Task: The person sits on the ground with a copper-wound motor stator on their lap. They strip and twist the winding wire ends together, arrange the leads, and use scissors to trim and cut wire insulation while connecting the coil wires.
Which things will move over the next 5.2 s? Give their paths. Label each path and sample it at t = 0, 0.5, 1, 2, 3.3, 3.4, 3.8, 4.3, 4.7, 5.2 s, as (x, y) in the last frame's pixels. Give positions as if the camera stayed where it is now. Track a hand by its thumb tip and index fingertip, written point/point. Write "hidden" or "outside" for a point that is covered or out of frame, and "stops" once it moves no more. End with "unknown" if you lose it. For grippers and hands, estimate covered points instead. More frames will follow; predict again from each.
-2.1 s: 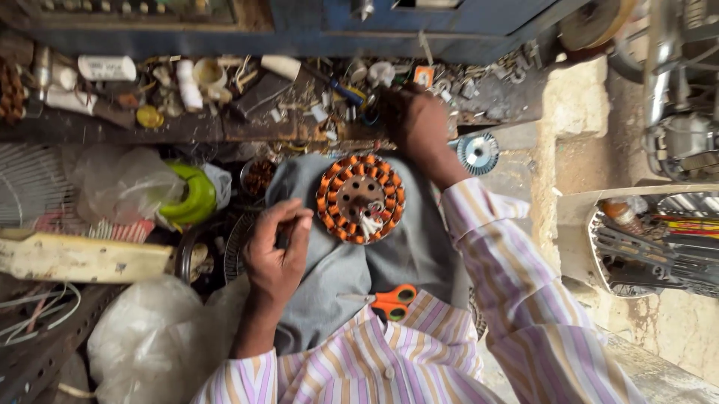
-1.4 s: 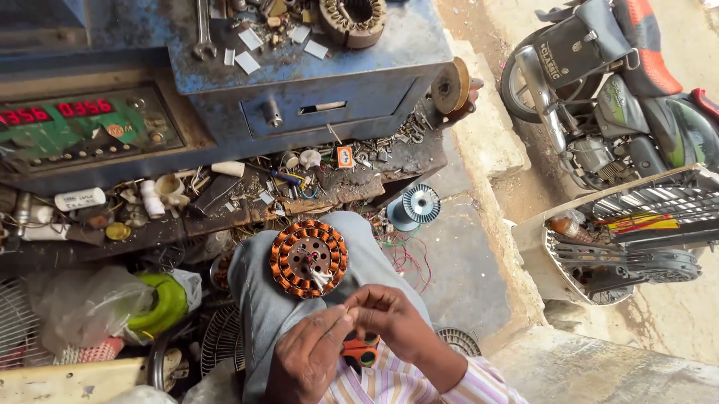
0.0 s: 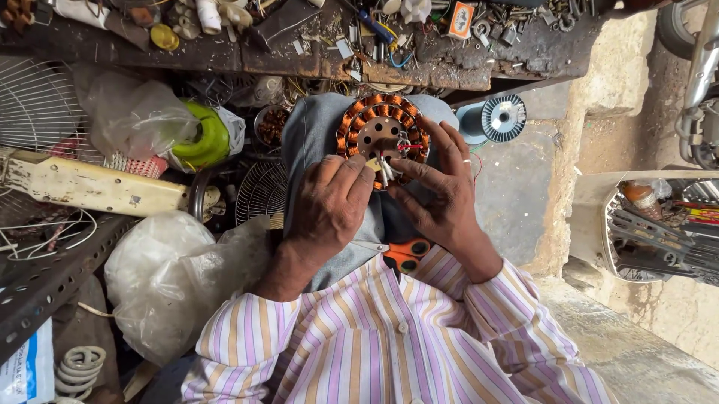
orange-handled scissors: (401, 254) (401, 254) (401, 254) (370, 247) (386, 245) (386, 245) (386, 245) (382, 231) (408, 272) (429, 304)
white thread spool: (208, 15) (208, 15) (208, 15) (208, 15) (337, 196) (329, 214) (306, 184) (311, 186) (351, 233) (378, 249)
length of white thread: hidden hidden hidden hidden hidden (405, 207) (411, 178) (405, 172) (439, 185) (448, 199)
left hand: (367, 185)/(367, 167) (376, 188)/(379, 170) (376, 191)/(388, 162) (236, 161)/(225, 140) (295, 211)/(297, 182) (282, 215)/(291, 192) (285, 176)/(295, 168) (331, 197)/(312, 172) (369, 252)/(366, 217) (381, 269)/(393, 248)
right hand: (390, 191)/(394, 160) (389, 191)/(392, 159) (391, 192)/(392, 160) (382, 270)/(366, 243) (427, 214)/(420, 226) (477, 198)/(468, 214) (531, 181)/(530, 184) (391, 253)/(382, 221) (422, 299)/(377, 253) (427, 323)/(382, 273)

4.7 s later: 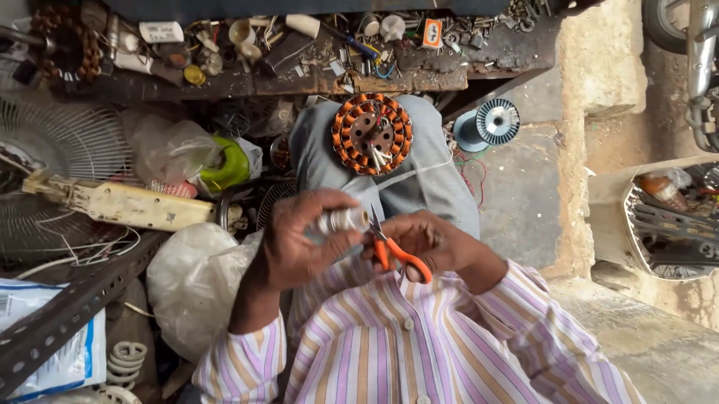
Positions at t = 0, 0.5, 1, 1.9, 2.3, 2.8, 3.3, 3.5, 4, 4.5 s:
copper-wound motor stator: (372, 134) (372, 134) (372, 134) (372, 134) (372, 134) (372, 134) (372, 134) (372, 134) (372, 134) (378, 150)
orange-handled scissors: (391, 249) (396, 266) (413, 239) (407, 251) stops
white thread spool: (342, 221) (367, 235) (341, 194) (303, 135) (328, 57) (329, 64) stops
length of white thread: (413, 173) (425, 186) (438, 191) (446, 202) (449, 207) (364, 208) (276, 206) (381, 217) (370, 165) (381, 166)
left hand: (358, 236)/(353, 206) (370, 252)/(380, 233) (380, 276)/(389, 266) (315, 120)/(319, 100) (329, 66)/(332, 28) (375, 219)/(386, 201) (373, 220)/(368, 222) (375, 216)/(372, 204) (350, 168)/(347, 166) (369, 167)/(365, 163)
right hand: (411, 280)/(371, 244) (417, 301)/(375, 260) (410, 273)/(394, 235) (437, 221)/(431, 240) (467, 216)/(448, 234) (388, 261)/(377, 248) (384, 234)/(390, 188) (395, 219)/(395, 209) (436, 173)/(436, 170) (402, 163)/(399, 152)

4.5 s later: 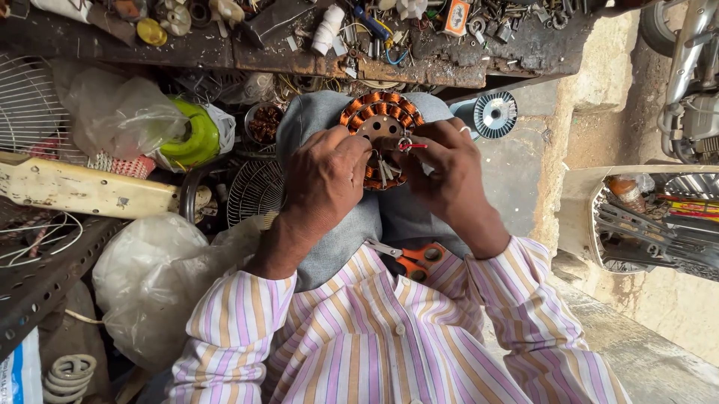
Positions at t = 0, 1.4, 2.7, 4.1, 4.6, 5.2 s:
length of white thread: (380, 154) (401, 153) (430, 199) (388, 166) (372, 162) (381, 160)
left hand: (366, 153)/(362, 149) (362, 162)/(376, 146) (375, 173)/(388, 157) (349, 176)/(346, 182) (330, 168)/(326, 169) (358, 179)/(360, 170)
right hand: (403, 152)/(402, 140) (434, 163)/(432, 148) (405, 187)/(394, 179) (430, 168)/(419, 153) (445, 157)/(437, 145) (376, 182)/(378, 171)

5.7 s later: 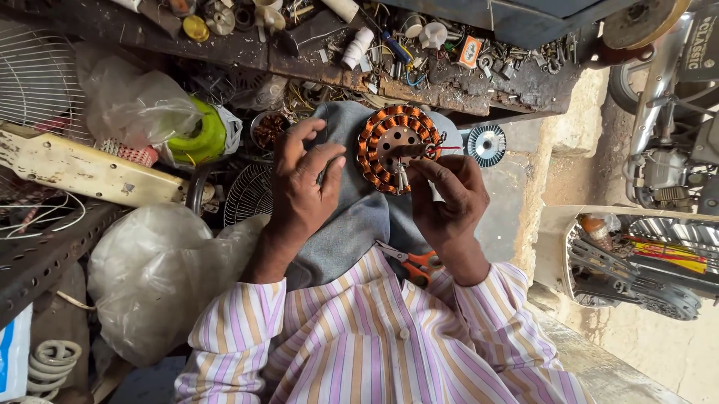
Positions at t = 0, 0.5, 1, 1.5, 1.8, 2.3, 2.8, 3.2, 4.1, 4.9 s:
copper-wound motor stator: (398, 149) (396, 149) (400, 144) (400, 144) (400, 144) (404, 144) (440, 143) (407, 149) (417, 149) (409, 143)
length of white thread: (402, 171) (394, 167) (423, 168) (430, 190) (396, 174) (402, 177) (401, 173) (390, 169) (402, 183) (376, 164)
left hand: (343, 161)/(340, 150) (349, 164)/(346, 155) (359, 169)/(360, 153) (425, 197)/(429, 182) (402, 178)/(405, 171) (400, 166)/(396, 164) (429, 168)/(394, 80) (435, 138)/(430, 106) (341, 3)/(435, 66) outside/(407, 44)
right hand: (414, 169)/(418, 159) (396, 170)/(400, 158) (463, 162)/(471, 143) (437, 192)/(445, 190) (443, 177)/(442, 173) (436, 175)/(443, 170) (441, 178)/(447, 171) (458, 185)/(464, 173) (459, 179)/(489, 166) (444, 194)/(470, 195)

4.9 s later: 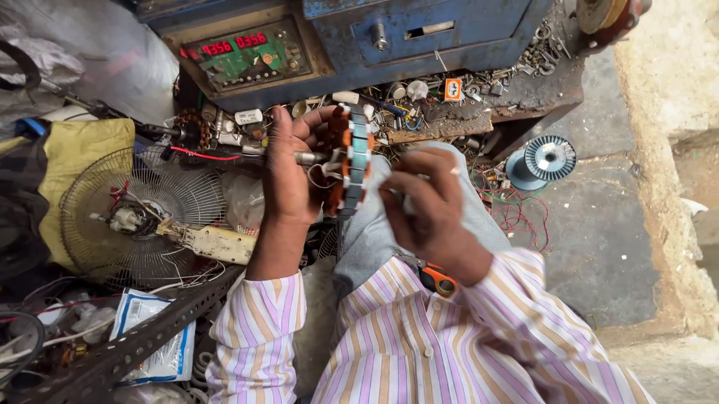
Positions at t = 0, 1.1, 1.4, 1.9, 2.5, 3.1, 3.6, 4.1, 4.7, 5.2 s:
copper-wound motor stator: (349, 163) (343, 155) (367, 168) (390, 171) (389, 168) (393, 173) (364, 132) (312, 148) (346, 187) (405, 188)
length of white thread: (318, 177) (359, 175) (370, 179) (383, 183) (394, 186) hidden hidden hidden hidden hidden
left hand: (271, 109)/(339, 110) (324, 119)/(326, 91) (393, 145)/(376, 113) (380, 195)/(373, 175) (384, 199)/(385, 187) (414, 173)/(392, 126) (368, 100)/(356, 64) (310, 99)/(292, 57) (330, 146)/(369, 152) (398, 238)/(421, 251)
right hand: (382, 189)/(385, 182) (411, 186)/(415, 161) (412, 186)/(413, 157) (403, 213)/(397, 176) (398, 211)/(395, 176) (403, 213)/(412, 161) (367, 183)/(364, 137) (359, 181)/(352, 179) (355, 200)/(351, 200) (400, 179)/(401, 191)

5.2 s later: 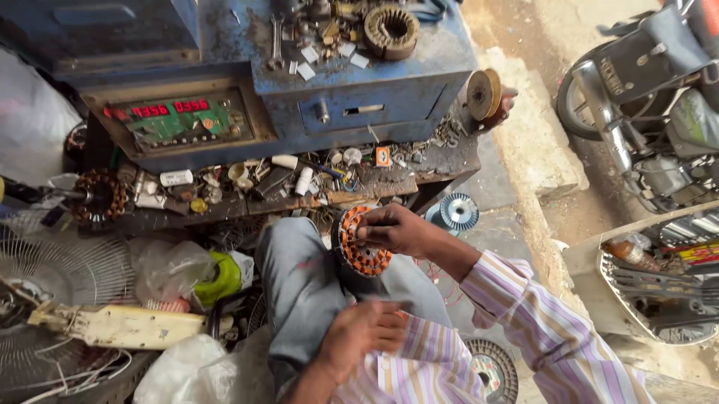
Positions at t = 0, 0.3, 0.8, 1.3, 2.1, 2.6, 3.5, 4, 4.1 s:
left hand: (362, 290)/(384, 299) (339, 254)/(321, 233) (359, 257)/(351, 259) (359, 258)/(354, 258) (364, 249)/(359, 247) (362, 257)/(361, 251) (347, 236)/(344, 234) (347, 236)/(345, 236) (347, 242)/(346, 244)
right hand: (358, 232)/(359, 243) (347, 247)/(351, 255) (361, 252)/(357, 252) (379, 243)/(379, 243) (372, 259)/(371, 258) (373, 258)/(377, 249) (374, 280)/(371, 270) (378, 275)/(370, 262) (378, 272)/(374, 260)

